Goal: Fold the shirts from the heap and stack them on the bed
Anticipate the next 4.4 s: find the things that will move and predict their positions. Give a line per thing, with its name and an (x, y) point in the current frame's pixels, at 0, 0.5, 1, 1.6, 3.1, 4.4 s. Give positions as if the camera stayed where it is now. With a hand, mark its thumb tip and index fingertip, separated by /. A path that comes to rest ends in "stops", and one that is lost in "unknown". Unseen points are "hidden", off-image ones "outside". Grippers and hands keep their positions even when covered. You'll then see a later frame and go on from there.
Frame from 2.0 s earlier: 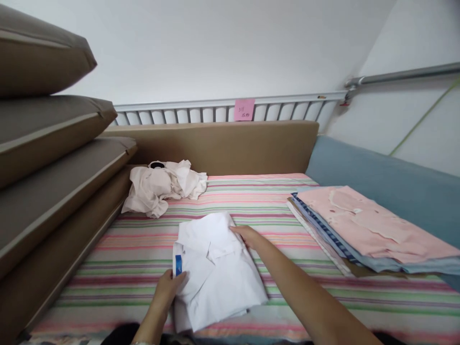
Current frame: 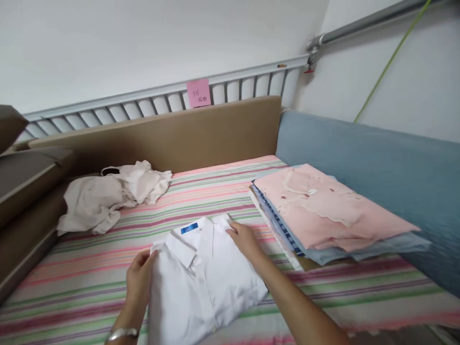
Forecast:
left hand: (157, 253)/(154, 255) (154, 260)/(157, 271) (157, 318)/(162, 329) (163, 326)/(159, 326) (213, 305)/(213, 313) (153, 261)/(150, 277)
right hand: (226, 229)/(227, 232) (234, 229)/(238, 238) (255, 283)/(264, 285) (259, 282)/(264, 283) (228, 276)/(226, 253) (228, 226)/(229, 226)

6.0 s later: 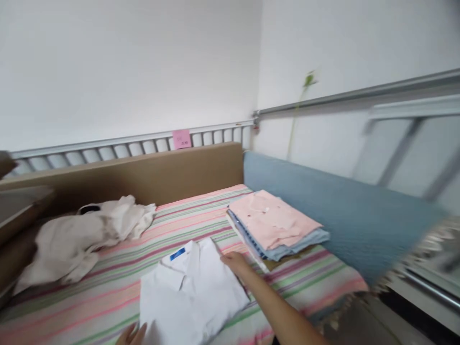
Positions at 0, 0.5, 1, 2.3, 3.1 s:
white collared shirt with blue label: (190, 295) (200, 272) (233, 243) (274, 217) (273, 218)
right hand: (223, 259)/(223, 261) (218, 271)/(215, 265) (265, 232)/(257, 230) (285, 237)/(281, 236) (244, 256)/(241, 245)

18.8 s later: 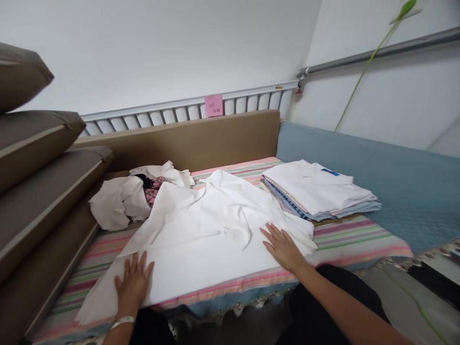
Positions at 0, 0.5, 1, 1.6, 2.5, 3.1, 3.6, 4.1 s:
plain off-white shirt: (208, 240) (202, 234) (211, 226) (208, 230) (203, 238) (206, 231) (207, 231) (214, 235)
left hand: (151, 263)/(145, 252) (157, 254)/(152, 238) unknown
right hand: (266, 242)/(261, 230) (277, 244)/(269, 231) (277, 244)/(270, 230) (285, 238)/(278, 233) (269, 258)/(258, 254) (241, 264)/(240, 262) (238, 266)/(236, 261) (261, 254)/(256, 238)

